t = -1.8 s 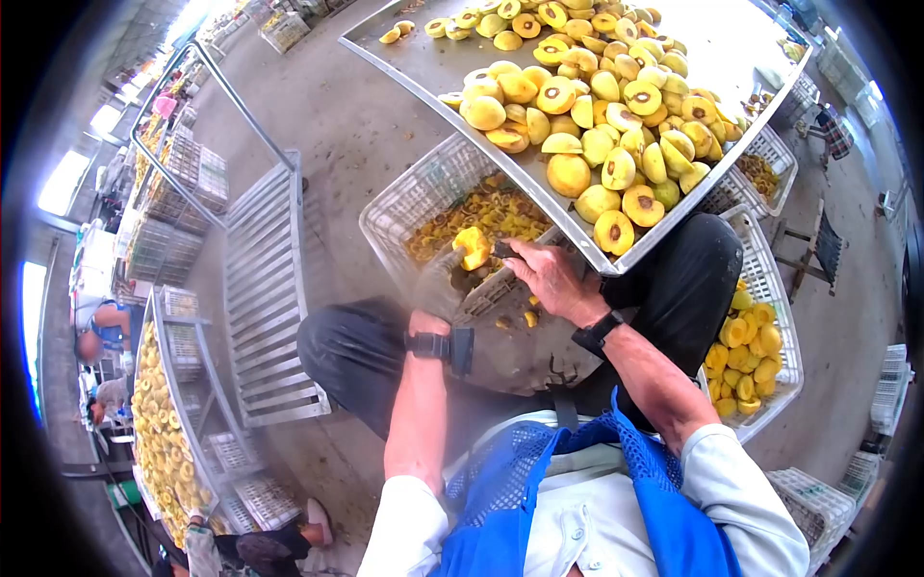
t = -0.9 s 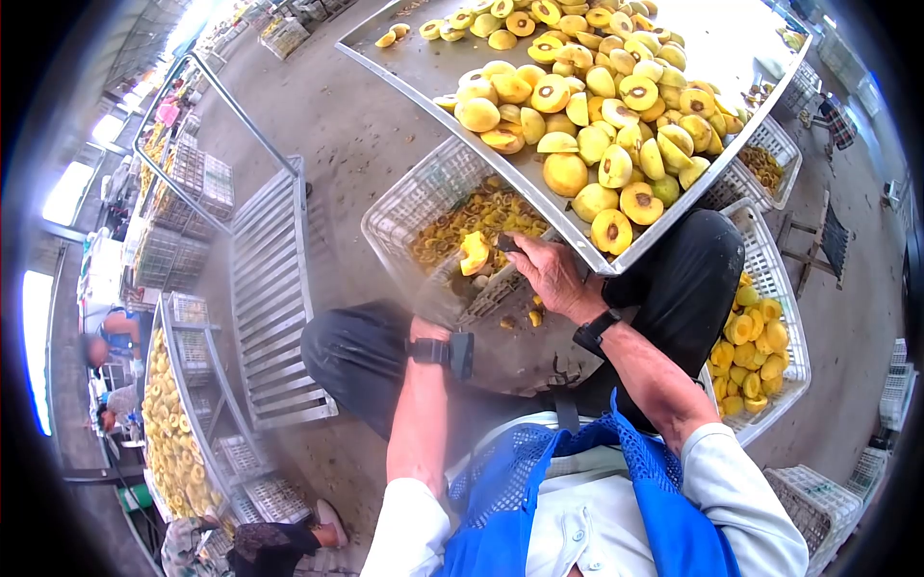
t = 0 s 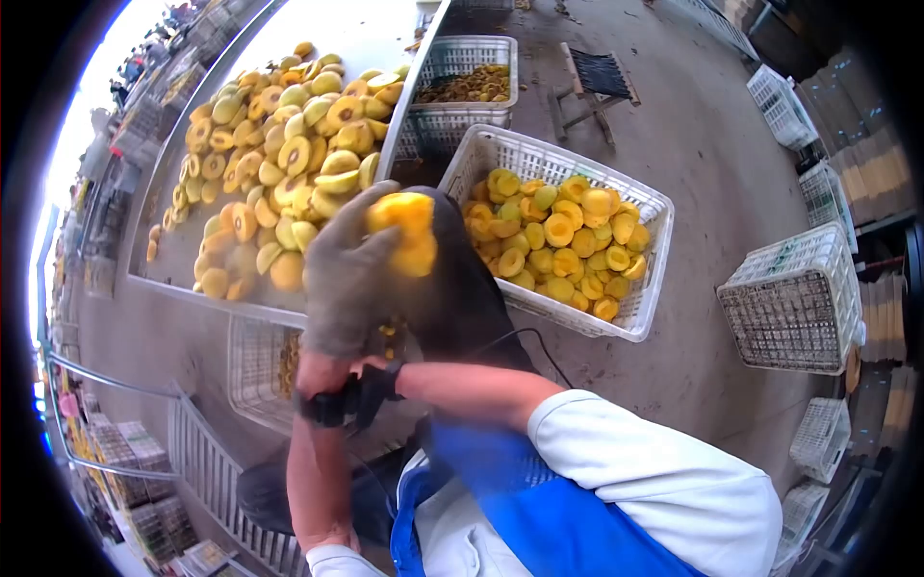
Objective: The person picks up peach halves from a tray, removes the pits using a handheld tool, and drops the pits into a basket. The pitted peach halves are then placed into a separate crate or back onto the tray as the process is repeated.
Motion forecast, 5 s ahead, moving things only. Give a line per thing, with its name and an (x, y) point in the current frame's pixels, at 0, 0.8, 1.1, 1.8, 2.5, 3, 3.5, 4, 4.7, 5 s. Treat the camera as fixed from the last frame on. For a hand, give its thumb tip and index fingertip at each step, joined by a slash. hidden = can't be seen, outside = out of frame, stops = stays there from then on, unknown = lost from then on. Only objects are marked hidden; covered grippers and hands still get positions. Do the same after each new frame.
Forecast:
black-handled pitting tool: hidden hidden (322, 372) (319, 365) (267, 352) (251, 344) (266, 339) (271, 362) (280, 362) (281, 374)
yellow peach half: (269, 257) (269, 257) (269, 257) (261, 254) (226, 329) (241, 345) (238, 355) (253, 355) (265, 348) (264, 365)
left hand: (395, 223)/(385, 188) (320, 240)/(317, 215) (247, 282)/(238, 270) (253, 268)/(249, 242) (215, 335)/(211, 315) (235, 350)/(220, 336) (240, 363)/(216, 354) (253, 369)/(228, 357) (264, 368)/(244, 351) (266, 384)/(241, 366)
right hand: (320, 369)/(326, 363) (327, 371)/(335, 364) (324, 375)/(332, 367) (319, 373)/(326, 364) (267, 364)/(276, 358) (250, 356)/(270, 347) (268, 351)/(286, 352) (273, 369)/(291, 374) (282, 367)/(299, 367) (280, 377)/(297, 383)

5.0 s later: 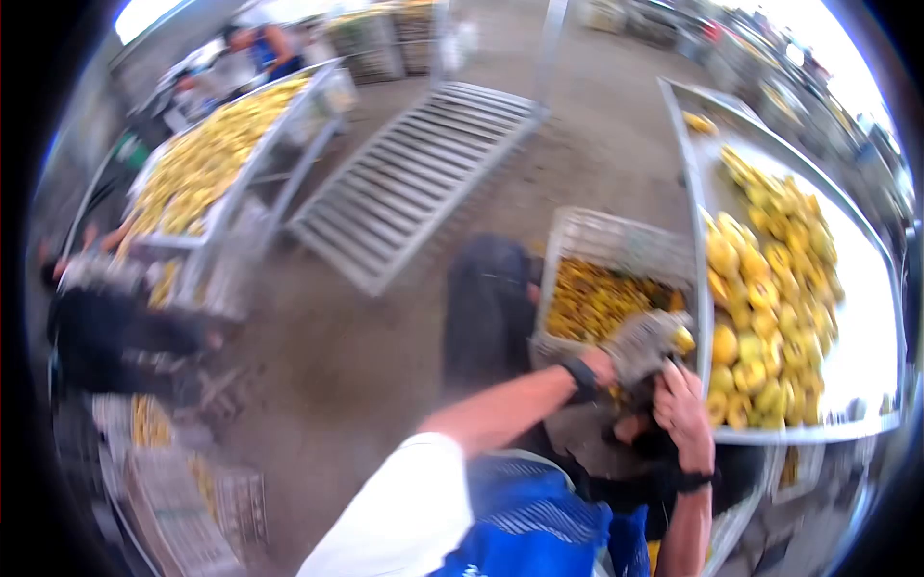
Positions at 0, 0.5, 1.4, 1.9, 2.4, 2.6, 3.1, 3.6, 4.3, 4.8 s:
black-handled pitting tool: (674, 362) (662, 364) (648, 345) (656, 328) hidden hidden hidden (629, 371) (675, 374) (689, 346)
yellow peach half: (681, 340) (666, 343) (650, 330) (634, 307) (646, 304) (731, 370) hidden hidden hidden hidden
yellow peach half: (722, 345) (722, 345) (722, 345) (722, 345) (722, 345) (722, 345) (722, 348) (722, 351) (688, 304) (665, 314)
left hand: (672, 346)/(690, 319) (666, 349)/(678, 328) (653, 326)/(657, 322) (631, 293)/(636, 295) (638, 293)/(637, 292) (720, 374)/(733, 353) (763, 374)/(774, 347) (725, 355)/(744, 340) (694, 338)/(704, 313) (671, 317)/(683, 291)
right hand: (670, 358)/(665, 379) (665, 363)/(656, 382) (642, 351)/(643, 371) (651, 327)/(646, 345) (624, 356)/(624, 369) (625, 358)/(618, 374) (620, 372)/(616, 374) (626, 374)/(620, 388) (671, 369)/(665, 374) (685, 348)/(685, 359)

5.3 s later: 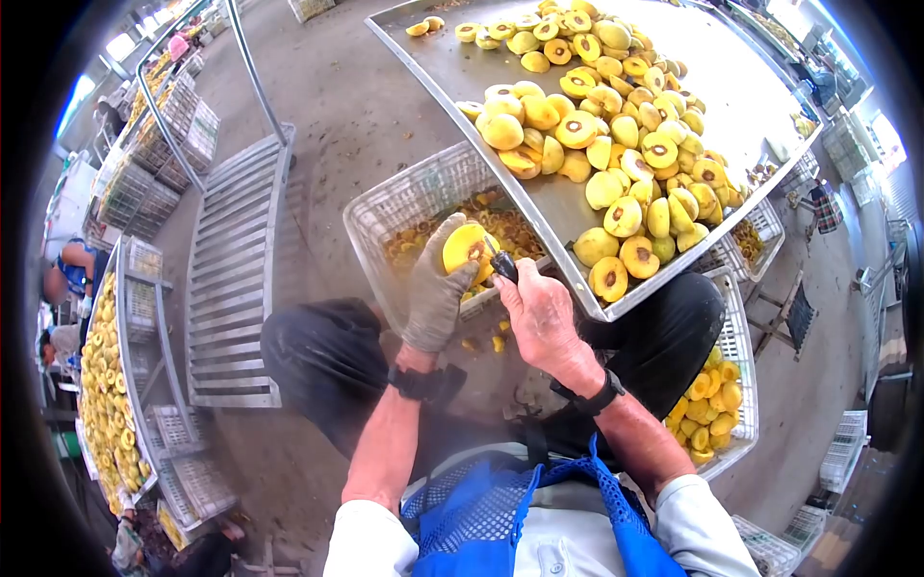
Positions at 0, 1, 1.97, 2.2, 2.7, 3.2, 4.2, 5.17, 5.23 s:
black-handled pitting tool: (504, 265) (504, 282) (506, 300) (504, 299) (505, 301) (503, 307) (503, 313) (480, 288) (478, 279)
yellow peach half: (469, 251) (482, 263) (489, 275) (484, 279) (491, 279) (491, 290) (495, 294) (470, 267) (467, 263)
left hand: (483, 258)/(461, 215) (489, 261)/(473, 227) (495, 282)/(487, 245) (488, 294)/(480, 248) (491, 290)/(485, 247) (490, 293)/(487, 258) (488, 292)/(490, 265) (460, 265)/(457, 248) (454, 259)/(451, 244)
right hand: (499, 278)/(517, 282) (504, 296)/(523, 295) (504, 313)/(530, 315) (503, 310)/(528, 323) (505, 310)/(516, 330) (508, 312)/(513, 332) (507, 317)/(508, 338) (475, 297)/(490, 302) (473, 289)/(489, 291)

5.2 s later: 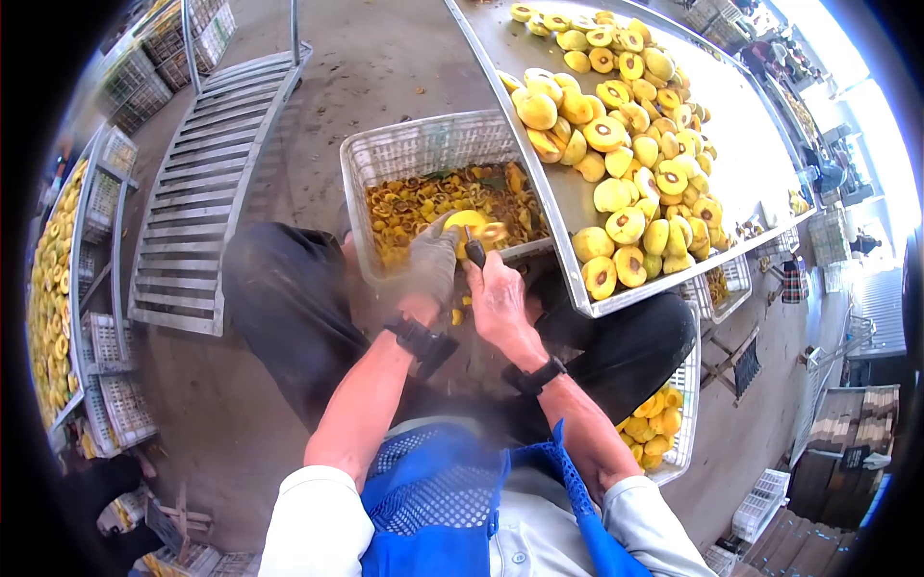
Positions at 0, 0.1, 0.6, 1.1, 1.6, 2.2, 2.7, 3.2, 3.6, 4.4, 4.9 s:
black-handled pitting tool: (475, 252) (476, 243) (493, 254) hidden hidden hidden (506, 270) (510, 285) (497, 274) stops
yellow peach half: (463, 231) (460, 226) (451, 205) (730, 342) hidden hidden hidden hidden hidden hidden hidden
left hand: (458, 225)/(458, 208) (453, 218)/(452, 202) (434, 193)/(448, 185) (741, 327)/(744, 316) (747, 281)/(743, 254) (577, 257)/(578, 217) (539, 230)/(537, 215) (542, 245)/(538, 237) (533, 235)/(526, 227) stops
right hand: (469, 260)/(481, 270) (469, 251)/(483, 259) (479, 258)/(491, 259) (505, 305)/(503, 307) (510, 309)/(509, 309) (529, 295)/(553, 274) (715, 384)/(716, 377) (641, 385)/(661, 381) (620, 437)/(636, 434) (617, 429)/(629, 429) (625, 383)/(632, 381)

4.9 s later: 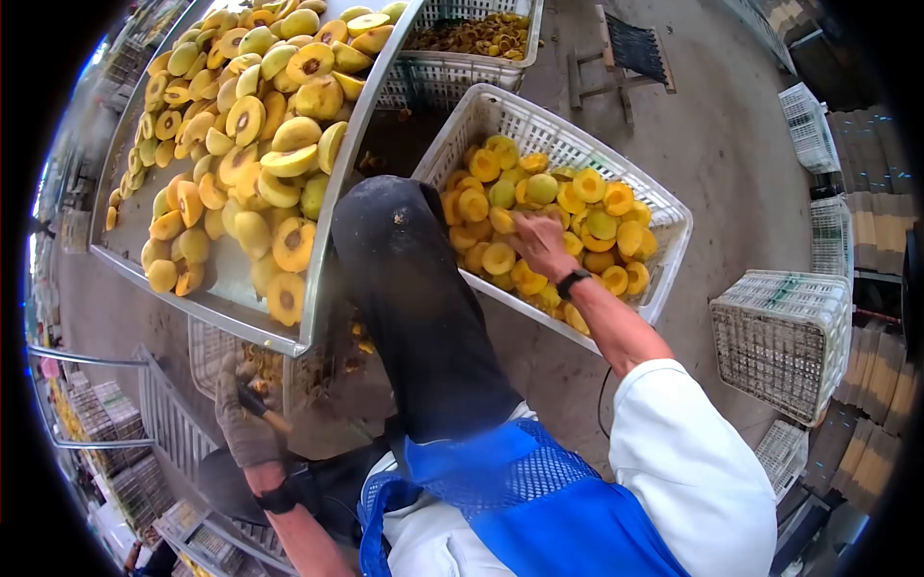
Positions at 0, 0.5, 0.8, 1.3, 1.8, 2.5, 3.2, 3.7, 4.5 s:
black-handled pitting tool: (257, 407) (254, 400) (266, 406) (258, 408) (257, 404) (262, 413) (259, 412) (255, 413) (280, 379)
left hand: (225, 368)/(233, 351) (224, 364)/(229, 346) (232, 369)/(238, 350) (223, 374)/(232, 353) (227, 368)/(232, 348) (229, 377)/(235, 358) (225, 381)/(233, 361) (221, 379)/(230, 363) (248, 334)/(256, 327)
right hand: (513, 235)/(517, 224) (579, 206)/(591, 194) (576, 211)/(587, 182) (539, 235)/(554, 221) (599, 218)/(602, 202) (605, 232)/(619, 210) (528, 237)/(543, 206) (545, 202)/(558, 178) (639, 309)/(644, 309)

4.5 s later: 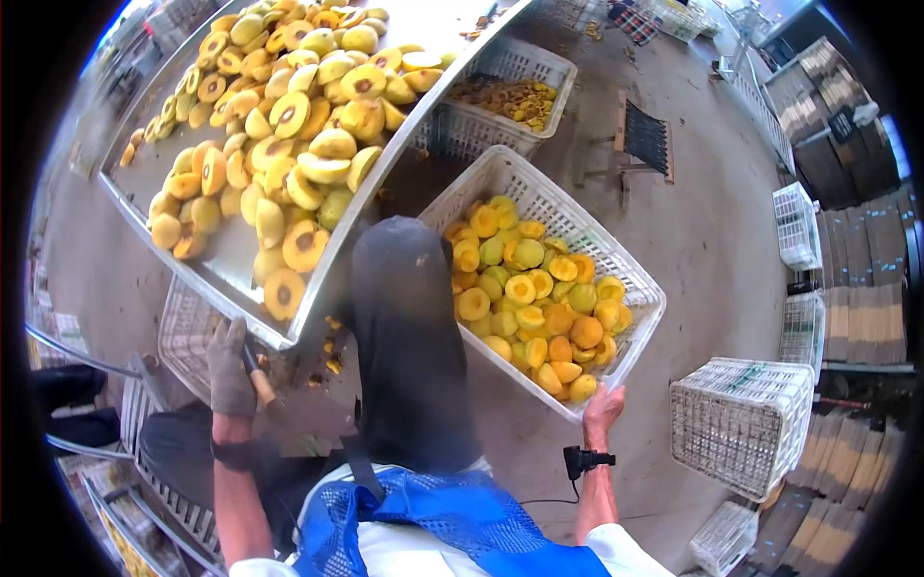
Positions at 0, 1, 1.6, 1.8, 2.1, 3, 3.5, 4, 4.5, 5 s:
black-handled pitting tool: (254, 369) (258, 372) (227, 373) (221, 404) (206, 341) (204, 162) (237, 148) (257, 95) (381, 93) (381, 85)
white plastic crate of pitted peach halves: (539, 286) (541, 241) (554, 232) stops
left hand: (235, 316)/(244, 312) (239, 313)/(245, 311) (184, 349)/(185, 329) (168, 363)/(163, 341) (154, 374)/(147, 349) (140, 195)/(131, 190) (174, 169)/(179, 165) (199, 204)/(193, 187) (157, 155)/(154, 151) (151, 128)/(155, 119)
right hand: (602, 378)/(607, 380) (623, 311)/(628, 317) (456, 251)/(451, 246) (224, 407)/(216, 387) (192, 425)/(186, 400) (192, 184)/(201, 180) (221, 179)/(228, 167) (241, 119)/(256, 107) (379, 103)/(386, 87) (379, 94)/(385, 77)

